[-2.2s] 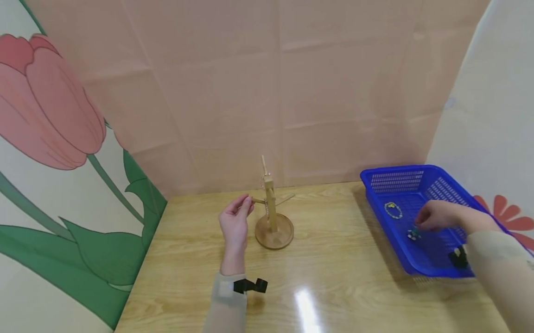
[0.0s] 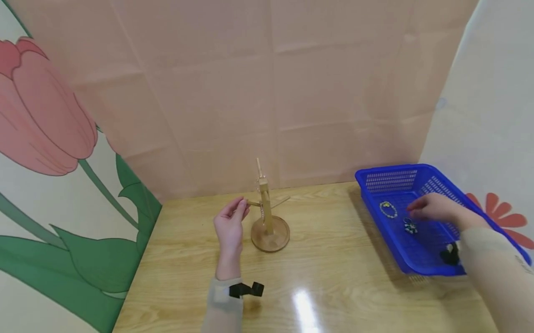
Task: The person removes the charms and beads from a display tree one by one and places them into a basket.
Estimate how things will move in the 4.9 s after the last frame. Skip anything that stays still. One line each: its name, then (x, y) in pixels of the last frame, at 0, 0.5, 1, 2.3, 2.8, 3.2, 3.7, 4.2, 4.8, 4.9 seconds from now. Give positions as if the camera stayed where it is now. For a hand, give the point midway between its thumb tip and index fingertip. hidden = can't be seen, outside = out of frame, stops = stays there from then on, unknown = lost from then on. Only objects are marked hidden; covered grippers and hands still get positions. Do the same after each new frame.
wooden display tree: (268, 215) (268, 214) (268, 215) (267, 214) (269, 215) (273, 217) (278, 218) stops
left hand: (254, 199) (254, 199) (254, 200) (254, 199) (256, 195) (262, 192) (271, 188) (271, 187) (262, 189) (257, 191)
right hand: (420, 213) (413, 207) (407, 203) (392, 200) (377, 199) (365, 202) (342, 208) (330, 214) stops

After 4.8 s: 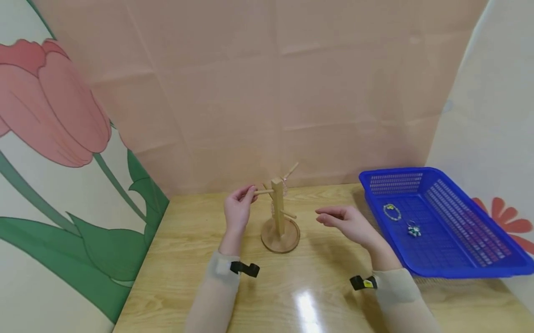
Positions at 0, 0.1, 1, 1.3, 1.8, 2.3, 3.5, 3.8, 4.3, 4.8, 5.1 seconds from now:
right hand: (329, 215) (329, 214) (326, 210) (325, 211) (324, 212) (321, 213) (298, 193) (294, 192) stops

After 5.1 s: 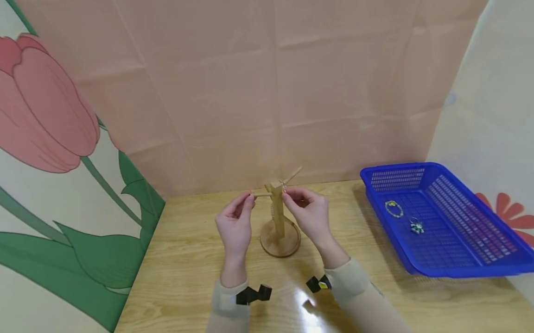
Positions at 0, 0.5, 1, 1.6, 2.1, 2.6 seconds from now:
pink bead bracelet: (284, 189) (284, 188) (285, 188) (291, 182) (301, 172) (320, 166)
right hand: (293, 194) (296, 191) (296, 190) (307, 177) (317, 164) (337, 154)

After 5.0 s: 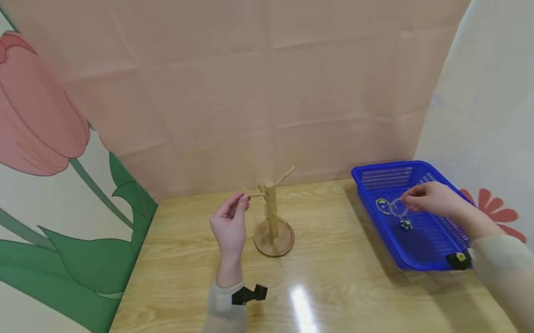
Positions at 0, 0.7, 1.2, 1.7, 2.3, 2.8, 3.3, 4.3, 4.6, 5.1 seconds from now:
pink bead bracelet: (398, 207) (415, 221) (412, 224) (426, 233) (429, 231) stops
right hand: (412, 202) (429, 216) (425, 219) (439, 226) (444, 224) (444, 223) (444, 220) (432, 208) (417, 201) unknown

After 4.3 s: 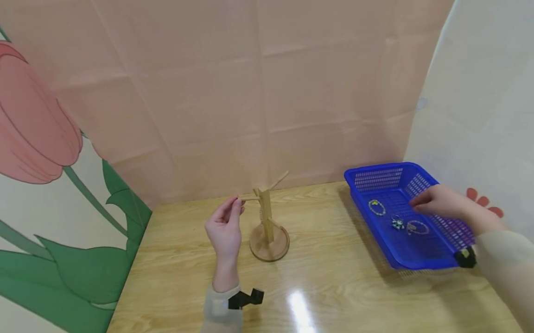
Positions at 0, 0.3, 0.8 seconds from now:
right hand: (423, 208) (407, 201) unknown

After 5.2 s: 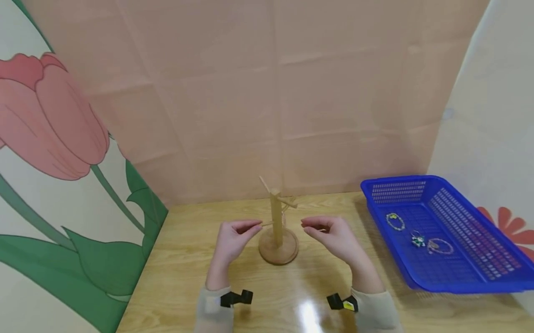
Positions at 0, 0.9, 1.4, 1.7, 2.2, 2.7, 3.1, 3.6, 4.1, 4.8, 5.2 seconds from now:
small pale charm with ring: (284, 211) (284, 211) (284, 211) (284, 211) (279, 212) (279, 212) (279, 212) (282, 213) (283, 212) (291, 206) (296, 203)
left hand: (271, 225) (264, 215) stops
right hand: (312, 226) (309, 226) (301, 223) (293, 222) (290, 221) (290, 220) (291, 220) (295, 218) (297, 217) (306, 212) (309, 210)

